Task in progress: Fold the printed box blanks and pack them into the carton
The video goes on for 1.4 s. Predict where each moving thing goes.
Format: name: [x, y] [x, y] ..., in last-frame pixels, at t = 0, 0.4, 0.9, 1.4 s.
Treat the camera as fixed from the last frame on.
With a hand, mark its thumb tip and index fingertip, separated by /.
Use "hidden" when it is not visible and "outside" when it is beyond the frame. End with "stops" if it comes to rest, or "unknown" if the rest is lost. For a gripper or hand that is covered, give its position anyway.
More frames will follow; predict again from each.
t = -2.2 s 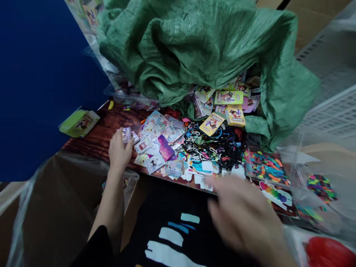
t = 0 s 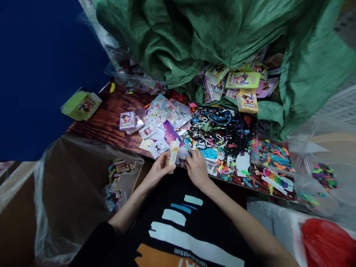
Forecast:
yellow printed card box: [173, 154] [176, 156] [185, 149] [187, 150]
small pale card packet: [183, 154] [187, 150] [197, 141] [201, 141]
left hand: [176, 165]/[174, 154] [180, 169]/[177, 152] [189, 166]/[188, 148] [196, 165]/[194, 147]
right hand: [186, 161]/[183, 160] [189, 158]/[185, 159] [195, 142]/[195, 145] [199, 140]/[204, 136]

